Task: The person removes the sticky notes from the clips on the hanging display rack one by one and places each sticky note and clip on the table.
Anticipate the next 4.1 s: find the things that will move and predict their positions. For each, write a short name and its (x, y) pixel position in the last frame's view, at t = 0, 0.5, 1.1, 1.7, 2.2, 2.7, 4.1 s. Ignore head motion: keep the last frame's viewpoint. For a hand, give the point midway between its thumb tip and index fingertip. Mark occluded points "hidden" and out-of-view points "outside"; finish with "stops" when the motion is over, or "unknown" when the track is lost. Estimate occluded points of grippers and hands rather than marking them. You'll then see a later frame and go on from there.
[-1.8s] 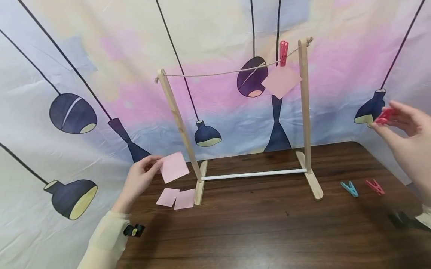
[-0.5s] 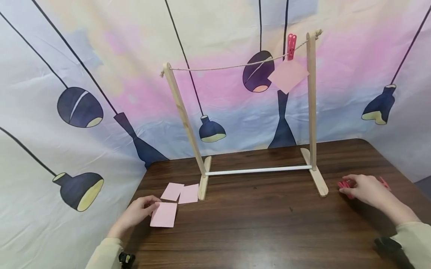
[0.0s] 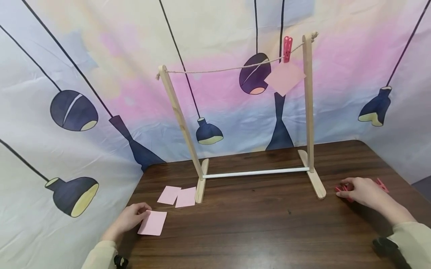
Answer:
left hand: (145, 213) (143, 212) (146, 207) (163, 188) (185, 179) (205, 163) (254, 111)
right hand: (337, 188) (337, 188) (339, 184) (340, 158) (332, 132) (318, 100) (288, 42)

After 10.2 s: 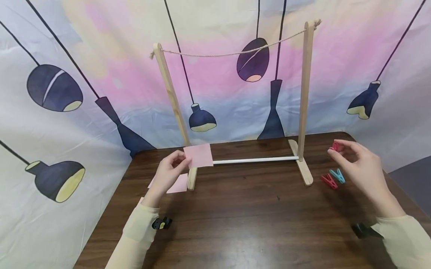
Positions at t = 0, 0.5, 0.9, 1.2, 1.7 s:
pink sticky note: (199, 156) (182, 176) (178, 187) (177, 195) (177, 202)
red clothespin: (335, 146) (335, 171) (337, 185) (339, 195) (341, 197)
left hand: (184, 160) (169, 178) (165, 187) (165, 194) (161, 205)
right hand: (328, 147) (327, 170) (328, 180) (330, 188) (330, 190)

